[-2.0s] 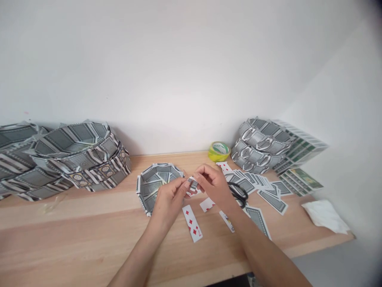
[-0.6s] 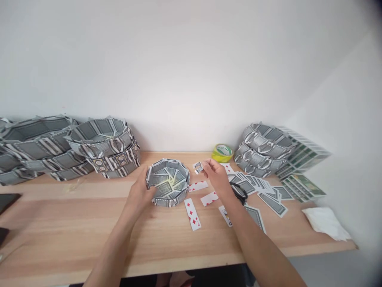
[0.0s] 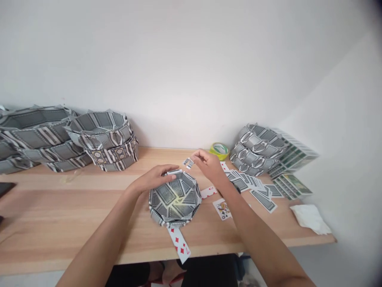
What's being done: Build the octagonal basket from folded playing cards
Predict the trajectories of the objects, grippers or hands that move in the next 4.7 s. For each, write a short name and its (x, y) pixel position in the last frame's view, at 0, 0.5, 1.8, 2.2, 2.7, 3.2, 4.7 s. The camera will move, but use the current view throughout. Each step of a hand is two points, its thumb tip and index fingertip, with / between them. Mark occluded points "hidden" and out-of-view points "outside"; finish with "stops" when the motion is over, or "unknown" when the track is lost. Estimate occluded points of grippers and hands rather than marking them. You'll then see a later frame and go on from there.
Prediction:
small folded card piece: (189, 163) (186, 169) (185, 171) (185, 171) (183, 170) stops
left hand: (176, 177)/(182, 168) (167, 167)/(170, 165) (180, 171)/(182, 173) (177, 170)/(182, 172) (174, 169)/(181, 170) stops
right hand: (192, 158)/(192, 162) (189, 166)/(189, 170) (189, 168)/(189, 173) (188, 170)/(188, 172) (187, 170)/(187, 172) (188, 170)/(189, 174) (183, 172)/(187, 174)

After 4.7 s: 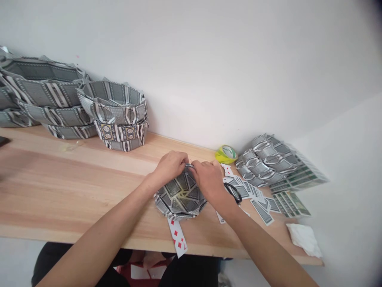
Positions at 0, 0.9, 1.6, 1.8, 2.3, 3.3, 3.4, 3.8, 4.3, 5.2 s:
shallow octagonal card basket: (180, 194) (180, 194) (182, 193) (181, 193) (186, 179) (187, 171) stops
seven of diamonds card strip: (177, 237) (177, 237) (177, 237) (177, 237) (177, 237) (191, 171) (197, 166) (179, 190) (148, 219) (151, 218)
left hand: (182, 164)/(188, 166) (184, 164)/(187, 166) (183, 165)/(186, 169) (184, 165)/(186, 169) (175, 180)/(179, 176) (188, 166)/(188, 168) (197, 164)/(194, 167) (169, 192)/(175, 191) (142, 226)/(147, 226) (139, 213)/(140, 218)
right hand: (192, 166)/(194, 169) (192, 168)/(192, 164) (194, 170)/(190, 166) (194, 169)/(192, 168) (202, 164)/(200, 163) (211, 166)/(202, 163) (209, 169)/(201, 165) (190, 192)/(183, 194) (156, 220)/(155, 224) (163, 220)/(152, 215)

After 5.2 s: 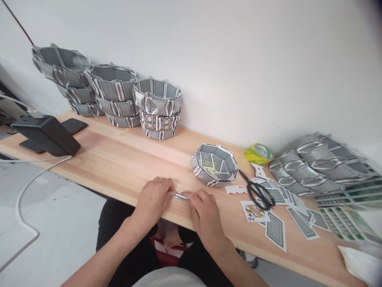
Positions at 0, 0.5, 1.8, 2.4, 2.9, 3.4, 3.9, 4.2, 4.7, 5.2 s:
seven of diamonds card strip: (180, 197) (181, 200) (181, 210) (182, 221) (192, 217) (202, 221) (198, 216) (199, 216) (203, 218) (204, 220)
left hand: (171, 191)/(171, 195) (171, 194)/(172, 197) (172, 212)/(178, 210) (172, 221)/(180, 223) (192, 222)/(191, 215) (201, 222)/(198, 220) (198, 213)/(194, 211) (199, 214)/(194, 215) (197, 218)/(194, 225) (200, 221)/(194, 230)
right hand: (191, 201)/(182, 194) (191, 202)/(186, 201) (182, 234)/(181, 210) (186, 223)/(181, 217) (197, 220)/(191, 222) (207, 226)/(203, 232) (198, 219)/(193, 215) (199, 220)/(194, 220) (208, 221)/(205, 228) (206, 220)/(204, 229)

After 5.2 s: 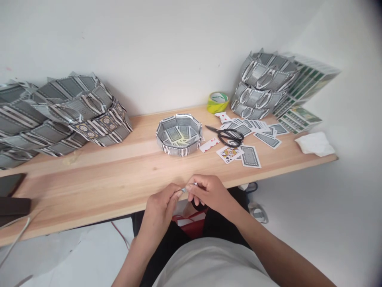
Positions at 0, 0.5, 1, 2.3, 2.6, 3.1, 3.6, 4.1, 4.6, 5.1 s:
seven of diamonds card strip: (184, 190) (183, 191) (185, 188) (183, 189) (184, 188) (192, 195) (192, 202) (194, 201) (196, 196) (195, 196)
left hand: (181, 193)/(181, 203) (179, 193)/(178, 207) (176, 191)/(172, 207) (189, 191)/(190, 201) (192, 191)/(191, 199) (192, 192)/(190, 197) (191, 193)/(190, 200) (192, 192)/(191, 199) (187, 196)/(193, 196) (192, 191)/(193, 200)
right hand: (187, 188)/(189, 196) (186, 186)/(190, 198) (190, 181)/(191, 193) (192, 185)/(200, 193) (193, 186)/(201, 194) (191, 187)/(187, 188) (200, 198)/(191, 203) (201, 199)/(192, 201) (194, 201)/(190, 201) (196, 196)/(198, 208)

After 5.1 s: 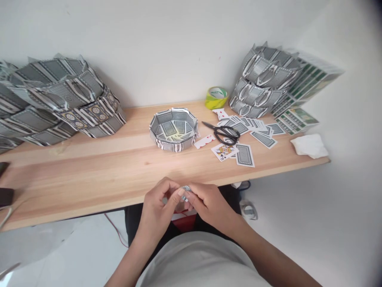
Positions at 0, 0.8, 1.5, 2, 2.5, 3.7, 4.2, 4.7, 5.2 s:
shallow octagonal card basket: (174, 130) (174, 130) (174, 130) (174, 130) (174, 130) (175, 132) (175, 137) stops
seven of diamonds card strip: (186, 194) (182, 209) (192, 224) (181, 171) (179, 131) (194, 102) (199, 114) (183, 102) (167, 110)
left hand: (182, 188)/(183, 197) (183, 199)/(177, 222) (193, 226)/(199, 221) (184, 169)/(185, 176) (180, 135)/(176, 133) (148, 120)/(149, 116) (142, 122)/(142, 115) (155, 124)/(153, 114) (154, 127)/(157, 118)
right hand: (186, 193)/(188, 205) (182, 206)/(195, 223) unknown

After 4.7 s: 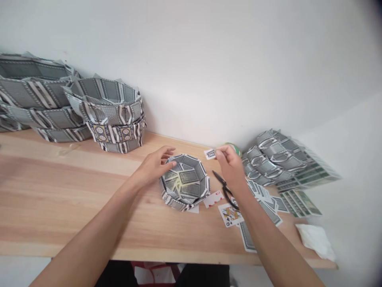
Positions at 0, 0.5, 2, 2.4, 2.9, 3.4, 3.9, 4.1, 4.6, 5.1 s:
seven of diamonds card strip: (210, 154) (190, 151) (182, 153) (182, 154) (183, 156) (184, 153) (184, 154) (183, 155) (184, 154) (182, 152)
left hand: (176, 163)/(175, 150) (173, 164)/(178, 155) (172, 166)/(178, 156) (172, 165)/(178, 157) (170, 165)/(179, 158) (171, 165)/(178, 158) (171, 166)/(179, 158) (170, 166)/(179, 158) (170, 166)/(179, 158) (176, 162)/(184, 153)
right hand: (217, 152)/(215, 154) (195, 148)/(194, 151) (186, 153)/(185, 154) (184, 153)/(184, 154) (185, 155)/(184, 156) (187, 154)/(183, 154) stops

